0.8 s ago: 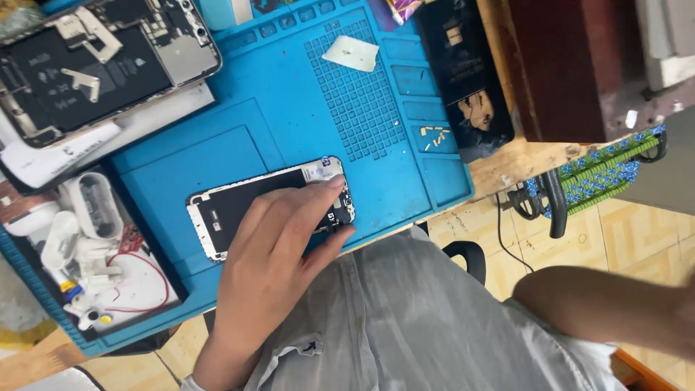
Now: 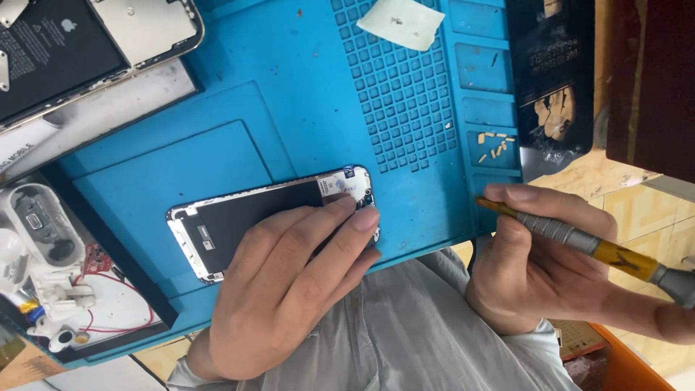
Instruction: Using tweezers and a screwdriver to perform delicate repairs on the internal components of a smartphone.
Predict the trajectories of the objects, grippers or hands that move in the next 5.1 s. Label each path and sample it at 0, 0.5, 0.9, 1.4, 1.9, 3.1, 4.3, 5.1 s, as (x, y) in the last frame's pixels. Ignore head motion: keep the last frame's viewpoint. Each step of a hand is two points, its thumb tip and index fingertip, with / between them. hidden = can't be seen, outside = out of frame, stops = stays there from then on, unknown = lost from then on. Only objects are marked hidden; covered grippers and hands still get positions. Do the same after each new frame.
silver and yellow precision screwdriver: (592, 245) (558, 226) (575, 244) (565, 359) outside outside (588, 368) (458, 229)
left hand: (375, 255)/(367, 219) (375, 257)/(368, 220) (383, 286)/(365, 251) outside outside outside outside (371, 281)/(346, 227)
right hand: (538, 223)/(664, 244) (514, 197)/(653, 267) (518, 200)/outside outside/(694, 323) outside outside (526, 369)/outside (404, 224)/(410, 197)

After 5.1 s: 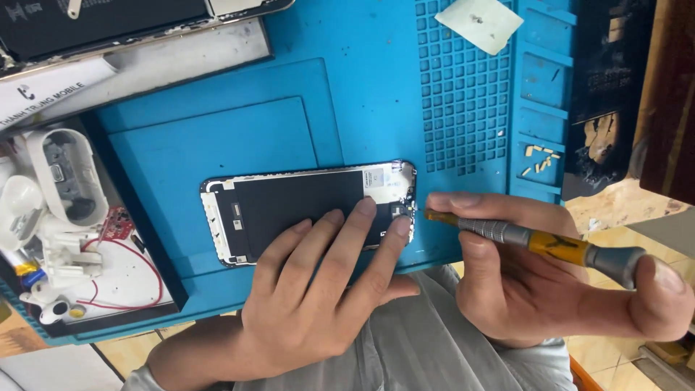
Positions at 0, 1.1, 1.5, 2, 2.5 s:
silver and yellow precision screwdriver: (530, 239) (507, 235) (489, 256) (480, 241) (477, 241)
left hand: (418, 286)/(402, 226) (399, 275)/(394, 213) (397, 269)/(396, 213) (400, 265)/(399, 212) (411, 270)/(406, 216)
right hand: (470, 228)/(474, 202) (460, 210)/(461, 193) (439, 236)/(489, 209) (478, 241)/(537, 271) (462, 240)/(535, 296)

